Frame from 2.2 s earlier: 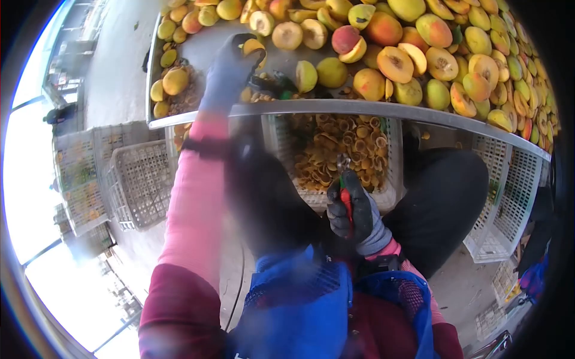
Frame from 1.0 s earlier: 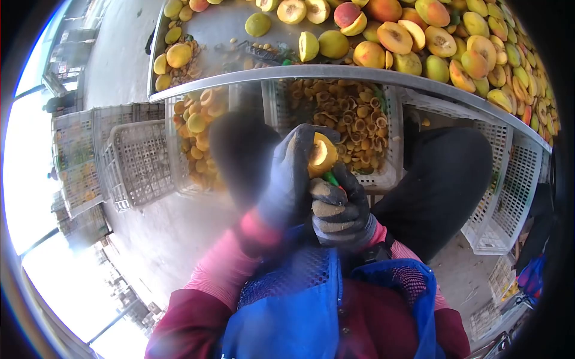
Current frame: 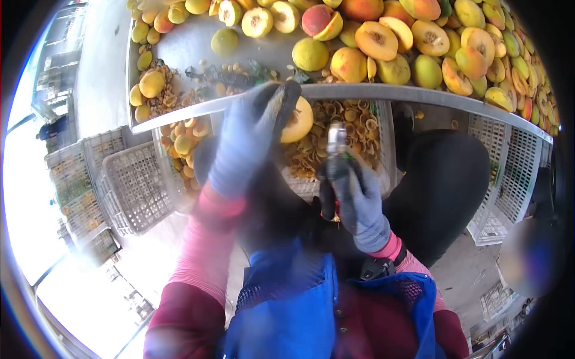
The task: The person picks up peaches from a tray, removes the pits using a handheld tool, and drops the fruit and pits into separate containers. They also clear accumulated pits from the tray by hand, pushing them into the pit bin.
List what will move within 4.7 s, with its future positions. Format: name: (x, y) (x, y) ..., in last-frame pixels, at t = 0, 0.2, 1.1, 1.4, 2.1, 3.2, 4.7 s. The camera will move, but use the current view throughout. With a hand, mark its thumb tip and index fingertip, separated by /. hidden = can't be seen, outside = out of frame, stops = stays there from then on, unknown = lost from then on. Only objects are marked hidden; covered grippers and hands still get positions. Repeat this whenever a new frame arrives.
red and green pitting tool: (338, 156) (328, 173) (331, 217) (331, 231) (315, 231) (345, 159) (332, 209)
green-yellow peach half: (296, 120) (314, 152) (330, 184) (333, 199) (311, 203) hidden hidden
green-yellow peach half: (225, 41) (225, 41) (225, 41) (225, 41) (225, 41) (225, 41) (320, 166)
left hand: (292, 96)/(291, 88) (295, 130)/(310, 116) (321, 175)/(327, 157) (325, 185)/(342, 179) (316, 200)/(325, 189) (231, 52)/(225, 39) (290, 173)/(315, 158)
right hand: (339, 168)/(327, 162) (320, 185)/(318, 161) (329, 220)/(317, 219) (335, 214)/(326, 244) (326, 214)/(326, 248) (343, 157)/(328, 163) (327, 220)/(331, 201)

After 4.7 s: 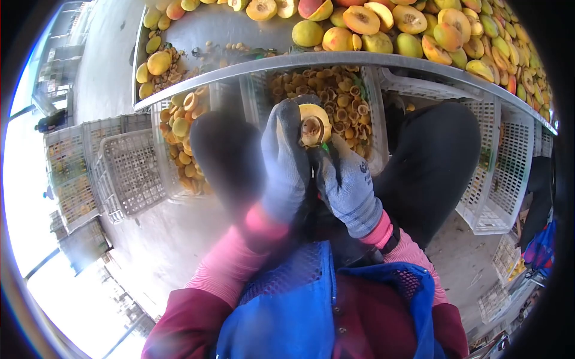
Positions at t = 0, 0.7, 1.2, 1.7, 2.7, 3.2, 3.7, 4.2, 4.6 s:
red and green pitting tool: (324, 148) (323, 152) (326, 171) (326, 165) (337, 138) (339, 135) (339, 148) (363, 115) (333, 146)
green-yellow peach half: (313, 125) (319, 129) (318, 139) (319, 140) hidden hidden hidden hidden hidden
large orange peach half: hidden hidden hidden hidden hidden hidden hidden (324, 112) (297, 122)
left hand: (284, 106)/(307, 103) (310, 109)/(324, 113) (321, 125)/(330, 120) (305, 116)/(329, 126) outside outside (231, 32)/(213, 20) (316, 149)/(295, 85) (269, 111)/(294, 102)
right hand: (319, 158)/(323, 143) (327, 159)/(321, 144) (335, 152)/(322, 187) (333, 152)/(332, 183) (343, 122)/(329, 143) (347, 115)/(333, 140) (345, 132)/(330, 148) (349, 117)/(340, 120) (318, 154)/(319, 142)

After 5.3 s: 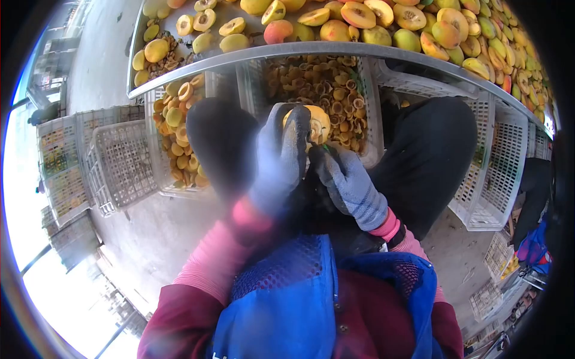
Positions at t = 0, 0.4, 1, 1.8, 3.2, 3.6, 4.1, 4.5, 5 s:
red and green pitting tool: (323, 148) (324, 139) (325, 137) (353, 145) (331, 104) (315, 134) (322, 139) stops
large orange peach half: (310, 125) (308, 113) (316, 113) (301, 132) hidden hidden hidden hidden hidden
yellow peach half: (234, 43) (234, 43) (234, 43) (234, 43) (301, 107) (303, 110) (310, 117) (312, 115) (317, 120)
left hand: (300, 115)/(304, 110) (304, 113)/(299, 93) (313, 107)/(319, 100) (279, 116)/(300, 115) (306, 105)/(304, 83) (284, 101)/(292, 93) (293, 117)/(295, 99) (295, 114)/(296, 98) (308, 103)/(313, 99)
right hand: (316, 160)/(315, 146) (315, 153)/(327, 123) (324, 141)/(310, 139) (355, 133)/(351, 165) (321, 120)/(316, 97) (311, 144)/(314, 125) (313, 152)/(314, 130) (319, 152)/(316, 127) (324, 148)/(312, 137)

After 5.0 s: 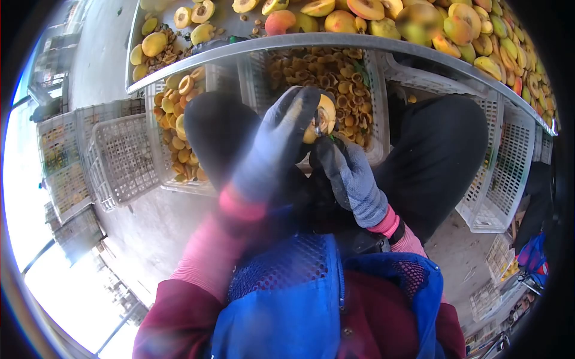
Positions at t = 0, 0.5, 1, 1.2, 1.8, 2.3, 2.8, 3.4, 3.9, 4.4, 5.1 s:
red and green pitting tool: (327, 139) (326, 159) (333, 138) (326, 133) (319, 107) (324, 142) (331, 146) (328, 160) (323, 154) (335, 118) (326, 134)
yellow peach half: (320, 118) (317, 124) (157, 119) hidden hidden hidden hidden hidden hidden hidden hidden
yellow peach half: (203, 34) (203, 34) (203, 34) (203, 34) (302, 83) (315, 112) (327, 117) (330, 128) (160, 101) hidden hidden
red-skinned peach half: (280, 22) (280, 22) (280, 22) (280, 22) (280, 22) (280, 22) (280, 22) (280, 22) (280, 22) (279, 8) (316, 106)
left hand: (311, 100)/(317, 95) (321, 106)/(333, 105) (169, 116)/(159, 114) (183, 53)/(168, 51) (279, 61)/(300, 50) (310, 97)/(311, 89) (318, 98)/(329, 92) (327, 110)/(342, 109) (168, 97)/(158, 91) (294, 11)/(281, 2) (291, 82)/(314, 81)
right hand: (327, 149)/(315, 136) (335, 139)/(328, 175) (339, 124)/(331, 150) (332, 116)/(319, 140) (317, 112)/(307, 100) (316, 156)/(316, 133) (320, 160)/(319, 134) (335, 141)/(327, 175) (328, 137)/(320, 169) (341, 107)/(324, 139) (316, 141)/(317, 128)

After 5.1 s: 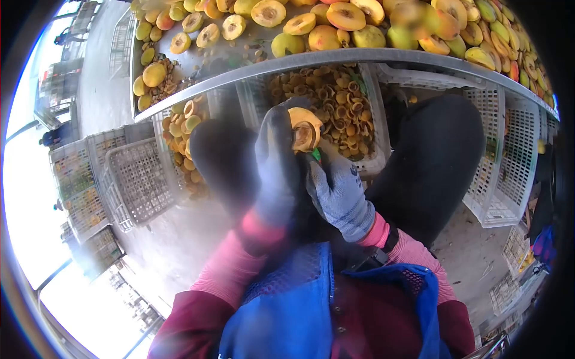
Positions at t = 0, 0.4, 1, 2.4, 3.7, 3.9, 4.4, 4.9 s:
red and green pitting tool: (315, 155) (322, 166) (320, 172) (329, 145) (309, 170) (310, 175) (308, 185) (309, 203)
red-skinned peach half: (304, 129) (313, 140) (314, 147) hidden hidden hidden hidden hidden
yellow peach half: (234, 27) (234, 27) (234, 27) hidden (294, 156) (290, 151) (298, 158) (309, 163)
left hand: (275, 112)/(299, 106) (288, 117)/(312, 116) (302, 128)/(318, 124) (243, 32)/(227, 11) (279, 149)/(290, 135) (267, 138)/(288, 134) (269, 146)/(290, 135) (296, 156)/(305, 140)
right hand: (306, 163)/(307, 150) (313, 178)/(313, 158) (309, 185)/(306, 167) (329, 144)/(321, 150) (303, 181)/(302, 162) (302, 189)/(307, 167) (303, 196)/(304, 170) (306, 193)/(293, 211)

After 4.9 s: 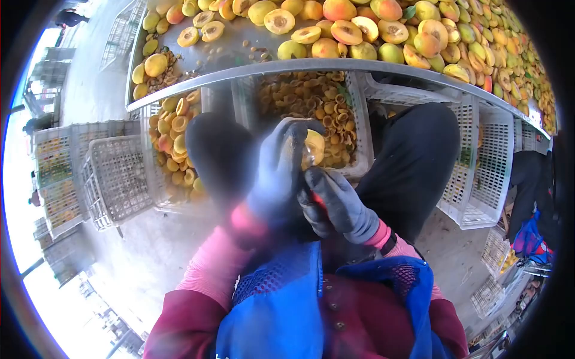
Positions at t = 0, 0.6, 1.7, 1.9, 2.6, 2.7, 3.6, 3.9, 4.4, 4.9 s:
red and green pitting tool: (314, 182) (316, 152) (314, 136) (315, 142) (315, 159) (319, 161) (309, 148) (316, 137) (306, 123) (328, 122)
yellow peach half: (312, 149) (154, 120) hidden hidden hidden hidden hidden hidden hidden hidden
yellow peach half: (212, 31) (212, 31) (307, 110) (309, 121) (310, 131) (313, 133) hidden hidden hidden hidden
yellow peach half: (188, 37) (188, 37) (188, 37) (188, 37) (188, 37) (188, 37) (188, 37) (192, 32) (284, 94) (295, 115)
left hand: (304, 139)/(311, 126) (168, 111)/(157, 110) (288, 89)/(302, 88) (295, 100)/(305, 100) (309, 116)/(316, 112) (311, 117)/(317, 113) (174, 60)/(169, 65) (205, 34)/(196, 34) (276, 93)/(285, 78) (294, 129)/(293, 105)
right hand: (312, 172)/(297, 191) (320, 140)/(313, 157) (304, 152)/(305, 132) (306, 157)/(307, 138) (314, 146)/(309, 172) (317, 146)/(313, 174) (310, 139)/(306, 154) (317, 126)/(310, 147) (310, 109)/(296, 132) (311, 137)/(314, 118)

